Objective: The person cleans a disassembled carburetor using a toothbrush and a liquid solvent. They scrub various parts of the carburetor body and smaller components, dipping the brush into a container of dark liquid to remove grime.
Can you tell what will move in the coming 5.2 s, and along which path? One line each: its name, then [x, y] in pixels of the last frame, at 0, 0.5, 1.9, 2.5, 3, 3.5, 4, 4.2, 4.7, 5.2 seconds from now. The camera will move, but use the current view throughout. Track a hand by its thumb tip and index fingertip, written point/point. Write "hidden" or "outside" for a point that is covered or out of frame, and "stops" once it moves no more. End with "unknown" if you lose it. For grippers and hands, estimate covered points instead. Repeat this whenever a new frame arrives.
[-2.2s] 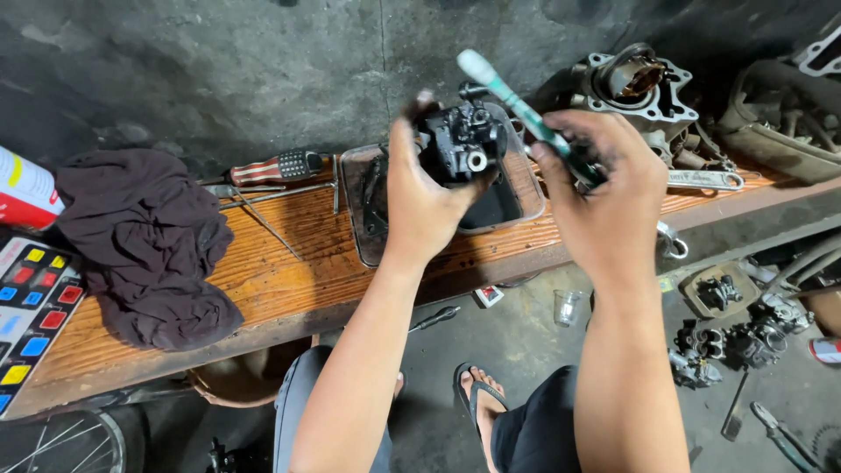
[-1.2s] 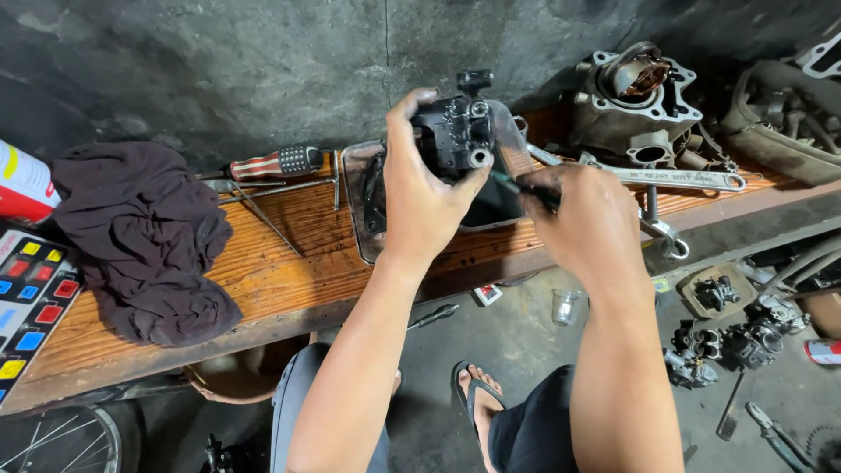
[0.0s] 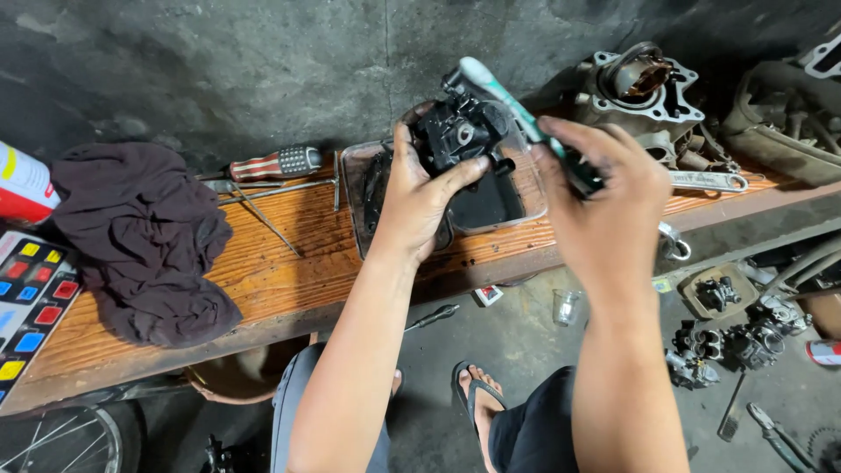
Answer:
black metal carburetor body: [460, 133] [460, 130] [444, 122] [440, 121] [436, 138] [441, 148] [442, 152] [435, 144] [428, 133] [420, 127]
green and white toothbrush: [527, 124] [533, 127] [540, 157] [554, 121] [517, 140] [506, 158] [519, 155] [525, 152] [518, 160] [522, 158]
left hand: [480, 163]/[404, 122] [481, 160]/[438, 115] [476, 155]/[425, 112] [493, 153]/[420, 95] [482, 168]/[414, 116] [471, 175]/[417, 121] [461, 177]/[418, 133] [476, 158]/[407, 121] [476, 156]/[413, 110] [454, 139]/[386, 131]
right hand: [541, 147]/[541, 122] [544, 147]/[543, 130] [553, 172]/[549, 160] [569, 159]/[567, 134] [530, 167]/[527, 149] [514, 181]/[512, 165] [526, 180]/[523, 161] [537, 177]/[537, 154] [526, 192]/[531, 179] [533, 192]/[529, 162]

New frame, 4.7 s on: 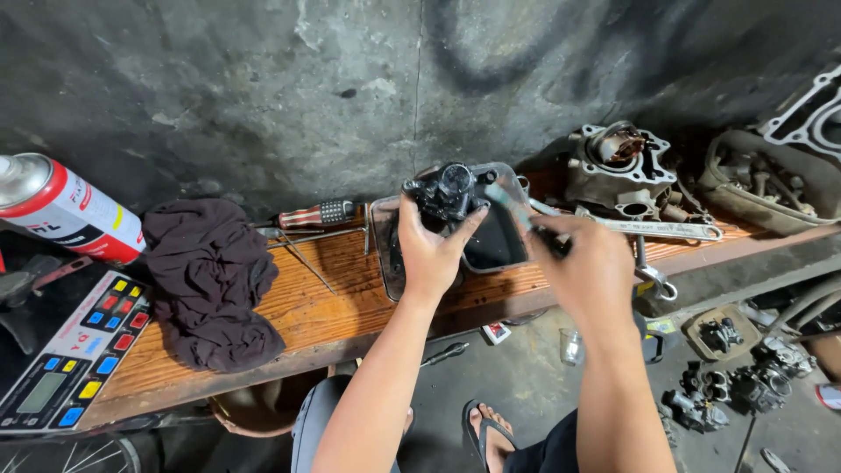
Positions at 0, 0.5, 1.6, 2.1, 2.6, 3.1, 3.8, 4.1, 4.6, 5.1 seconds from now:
black metal carburetor body: [445, 193] [438, 186] [449, 188] [452, 190] [452, 191] [448, 188] [461, 199] [465, 189] stops
green and white toothbrush: [520, 214] [524, 214] [520, 211] [509, 197] [508, 209] [521, 217] [532, 183] [534, 189] [525, 198] [509, 238]
left hand: [485, 212]/[433, 175] [467, 198]/[407, 188] [450, 212]/[423, 188] [452, 217]/[417, 198] [452, 216]/[412, 197] [442, 212]/[408, 196] [496, 216]/[451, 183] [482, 200]/[454, 174] [464, 190]/[425, 175] [467, 194]/[439, 180]
right hand: [528, 241]/[532, 230] [534, 241]/[530, 217] [528, 242]/[528, 223] [511, 220]/[514, 207] [508, 238]/[511, 222] [527, 243]/[525, 225] [538, 208]/[540, 189] [533, 206]/[532, 192] [530, 218]/[529, 206] [512, 250]/[510, 243]

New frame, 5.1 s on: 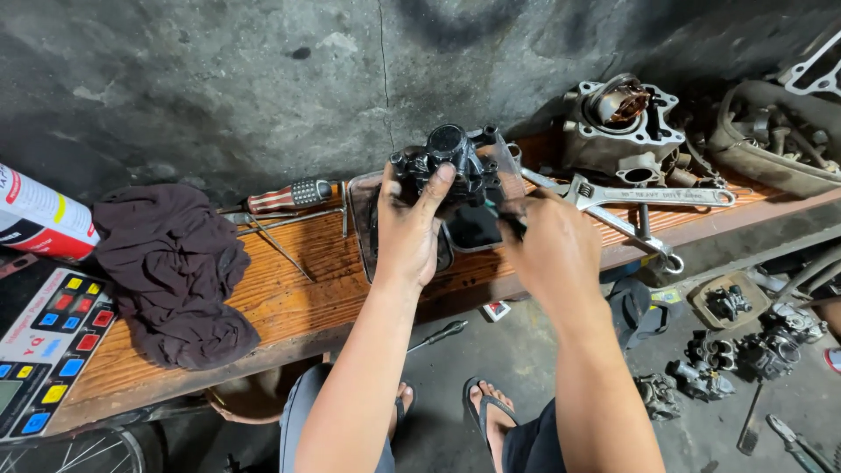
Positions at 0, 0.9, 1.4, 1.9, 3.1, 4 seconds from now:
green and white toothbrush: [501, 214] [526, 186] [502, 172] [517, 188] [527, 179] [499, 193]
left hand: [448, 166]/[419, 153] [442, 155]/[424, 134] [457, 162]/[401, 156] [451, 159]/[427, 131] [446, 160]/[413, 136] [461, 159]/[407, 142]
right hand: [504, 228]/[503, 219] [542, 213]/[540, 193] [510, 207]/[518, 188] [529, 222]/[533, 207] [540, 212]/[541, 202] [501, 206]/[507, 199]

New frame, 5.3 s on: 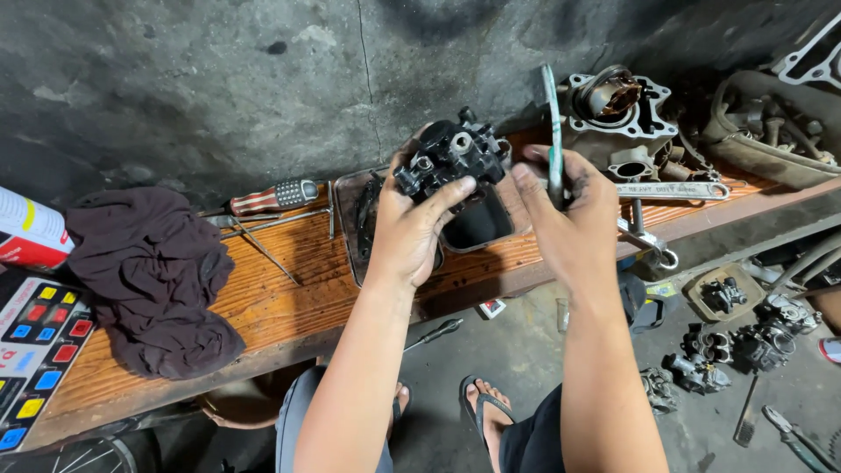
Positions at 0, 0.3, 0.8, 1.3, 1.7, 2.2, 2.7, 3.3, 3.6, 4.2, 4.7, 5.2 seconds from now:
black metal carburetor body: [451, 158] [439, 154] [429, 149] [426, 147] [438, 158] [446, 162] [444, 164] [443, 163] [449, 169] [443, 160] [434, 161] [436, 159]
green and white toothbrush: [556, 142] [535, 166] [498, 202] [538, 165] [519, 180] [506, 157] [499, 169] [515, 168] [528, 173] [517, 173] [501, 173] [506, 169]
left hand: [475, 184]/[439, 137] [467, 178]/[424, 127] [459, 172]/[410, 121] [449, 160]/[414, 135] [451, 163]/[440, 143] [461, 167]/[447, 154] [459, 170]/[446, 148] [456, 170]/[425, 130] [457, 173]/[433, 136] [462, 172]/[431, 134] [452, 167]/[420, 134] [453, 167]/[421, 134]
right hand: [517, 166]/[526, 151] [517, 197]/[525, 189] [518, 229]/[519, 216] [551, 193]/[544, 164] [533, 215]/[524, 173] [514, 193]/[513, 167] [510, 199]/[510, 183] [528, 192]/[525, 162] [547, 190]/[541, 166] [522, 203]/[525, 175] [507, 206]/[513, 178] [516, 205]/[517, 179]

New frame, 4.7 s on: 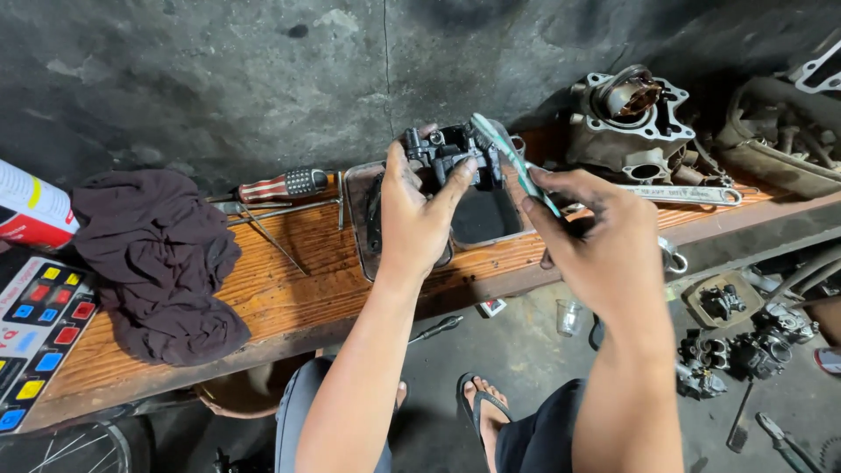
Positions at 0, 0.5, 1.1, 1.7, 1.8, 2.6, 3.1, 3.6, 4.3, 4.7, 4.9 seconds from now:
black metal carburetor body: [451, 155] [453, 153] [455, 149] [457, 144] [457, 139] [450, 138] [447, 139] [449, 137] [480, 148] [484, 163] [496, 157]
green and white toothbrush: [520, 169] [527, 166] [528, 155] [539, 145] [549, 157] [554, 159] [532, 172] [546, 172] [555, 134] [552, 140] [566, 132]
left hand: [470, 162]/[438, 127] [470, 162]/[438, 128] [471, 161]/[437, 131] [478, 171]/[427, 116] [478, 167]/[432, 110] [473, 167]/[422, 107] [470, 166]/[417, 109] [475, 169]/[421, 109] [478, 175]/[465, 110] [448, 199]/[506, 144] [448, 185]/[505, 140]
right hand: [525, 203]/[532, 176] [535, 203]/[536, 176] [527, 188]/[535, 160] [541, 183]/[548, 152] [551, 187]/[558, 163] [568, 190]/[564, 164] [539, 202]/[546, 177] [555, 208]/[554, 183] [537, 161]/[532, 151] [508, 168]/[517, 151] [516, 167]/[524, 159]

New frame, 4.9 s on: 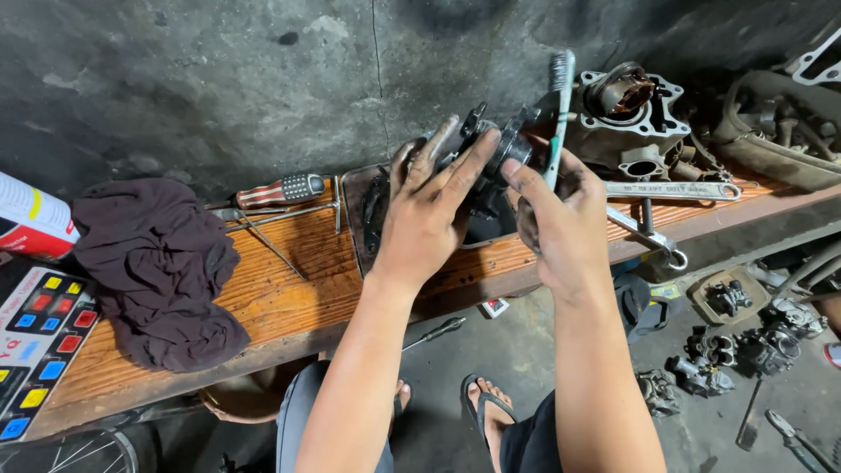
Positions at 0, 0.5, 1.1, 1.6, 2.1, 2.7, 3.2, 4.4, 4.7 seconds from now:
black metal carburetor body: [489, 158] [488, 161] [469, 163] [452, 145] [436, 138] [452, 143] [456, 143] [462, 144] [447, 141]
green and white toothbrush: [559, 131] [558, 136] [537, 143] [485, 205] [528, 171] [479, 167] [491, 175] [470, 160] [469, 181]
left hand: [443, 187]/[496, 141] [451, 165]/[452, 128] [452, 171]/[440, 137] [436, 156]/[418, 119] [424, 155]/[400, 124] [441, 159]/[421, 138] [440, 159]/[421, 138] [442, 157]/[428, 139] [429, 155]/[415, 140]
right hand: [509, 168]/[518, 159] [532, 168]/[529, 156] [526, 169]/[511, 140] [503, 229]/[497, 217] [544, 197]/[540, 177] [498, 200]/[493, 186] [510, 204]/[508, 185] [484, 185]/[482, 168] [480, 202]/[478, 189]

